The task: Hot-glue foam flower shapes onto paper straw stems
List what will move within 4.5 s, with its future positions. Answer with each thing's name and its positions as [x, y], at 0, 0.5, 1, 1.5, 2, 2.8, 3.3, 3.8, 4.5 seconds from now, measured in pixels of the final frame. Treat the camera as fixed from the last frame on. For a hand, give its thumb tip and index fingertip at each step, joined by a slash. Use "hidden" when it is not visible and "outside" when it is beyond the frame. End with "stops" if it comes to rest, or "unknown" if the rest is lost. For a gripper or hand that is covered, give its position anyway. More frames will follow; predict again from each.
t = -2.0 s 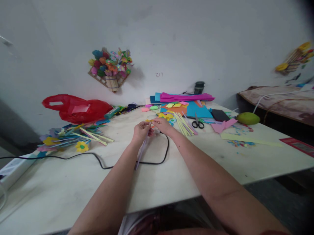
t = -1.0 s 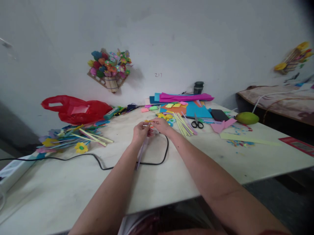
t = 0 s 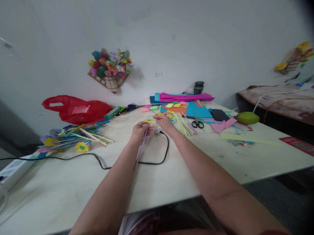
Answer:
yellow foam flower: [149, 121] [149, 120] [146, 119] [142, 119] [149, 118] [150, 118] [149, 118] [144, 119] [146, 120]
left hand: [152, 124]/[148, 124] [151, 124]/[148, 125] [148, 123]/[147, 125] [145, 122]/[145, 122] [147, 123]/[148, 123] stops
right hand: [156, 121]/[152, 117] [151, 123]/[150, 123] [154, 119]/[155, 121] [165, 113]/[165, 115] [151, 120]/[151, 120] [152, 120]/[153, 121] [164, 117]/[165, 117] [161, 115]/[161, 119] [150, 122]/[147, 119]

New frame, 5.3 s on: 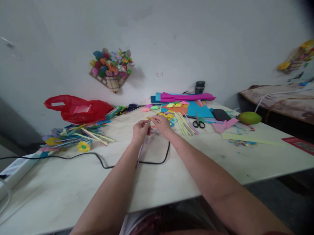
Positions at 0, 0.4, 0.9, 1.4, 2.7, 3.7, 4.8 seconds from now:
purple paper straw: [142, 146] [142, 146] [143, 145] [145, 141] [142, 142] [134, 135] [116, 117]
yellow foam flower: [150, 119] [150, 119] [152, 120] [152, 121] [146, 116] [124, 112] [101, 104]
translucent glue stick: hidden hidden hidden hidden hidden [138, 147] [143, 136]
left hand: [151, 122]/[150, 122] [152, 122]/[151, 122] [154, 123]/[151, 125] [154, 123]/[151, 126] [148, 120]/[146, 123] [128, 115]/[126, 120] [124, 119]/[123, 121]
right hand: [152, 119]/[149, 120] [150, 121]/[149, 119] [152, 120]/[153, 121] [153, 117]/[152, 121] [161, 113]/[160, 120] [137, 147]/[143, 149] [144, 129]/[145, 132]

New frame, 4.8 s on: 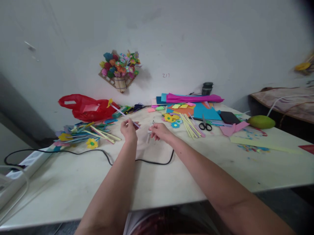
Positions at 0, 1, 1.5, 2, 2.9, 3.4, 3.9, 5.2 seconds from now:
purple paper straw: [125, 116] [105, 127] [96, 131] [108, 131] stops
yellow foam flower: [110, 103] [96, 116] [90, 123] [92, 123] stops
translucent glue stick: [149, 136] [149, 138] [148, 137] [150, 135] [153, 128] [153, 128] [151, 126] hidden
right hand: [150, 129]/[151, 132] [149, 131]/[150, 134] [149, 131]/[150, 134] [152, 129]/[152, 132] [190, 123]/[191, 121] [192, 124]/[192, 123] unknown

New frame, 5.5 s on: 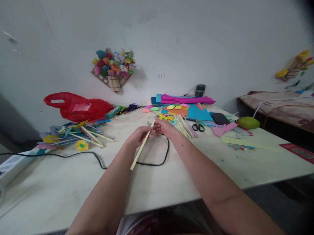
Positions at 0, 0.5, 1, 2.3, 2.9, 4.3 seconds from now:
pale yellow paper straw: [143, 146] [144, 150] [143, 150] [147, 153] [147, 151] [150, 143]
left hand: [152, 128]/[153, 131] [154, 128]/[154, 131] [154, 127]/[155, 130] [156, 129]/[154, 131] [154, 128]/[152, 130] [146, 123]/[144, 124]
right hand: [154, 118]/[153, 125] [153, 122]/[154, 126] [152, 123]/[154, 126] [153, 125]/[155, 127] [153, 125]/[152, 126] [155, 134]/[151, 128]

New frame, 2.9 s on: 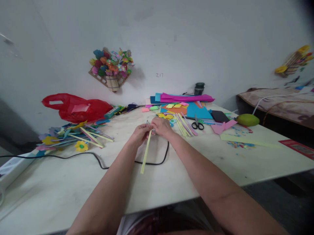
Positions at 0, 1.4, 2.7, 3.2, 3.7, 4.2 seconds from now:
pale yellow paper straw: [147, 151] [150, 143] [142, 143] stops
white hot glue gun: [153, 131] [152, 129] [162, 117] stops
left hand: [153, 127]/[151, 129] [145, 122]/[144, 124] [147, 123]/[145, 122] [148, 123]/[146, 123] stops
right hand: [152, 124]/[152, 126] [155, 133]/[150, 127] [161, 117]/[162, 122] [161, 118]/[163, 126] stops

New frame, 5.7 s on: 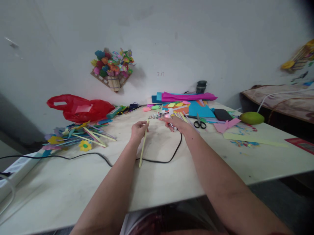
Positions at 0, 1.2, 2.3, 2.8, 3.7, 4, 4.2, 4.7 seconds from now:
white hot glue gun: [163, 117] [165, 115] [158, 128] stops
blue foam flower: hidden hidden hidden [171, 123] [171, 119] [164, 116] [159, 115] [155, 115]
right hand: [162, 117]/[166, 124] [161, 119]/[164, 121] [168, 122]/[167, 120] [177, 125]/[173, 123] [175, 119]/[174, 120] [169, 116]/[167, 118] [163, 116]/[163, 117] [159, 117]/[159, 117]

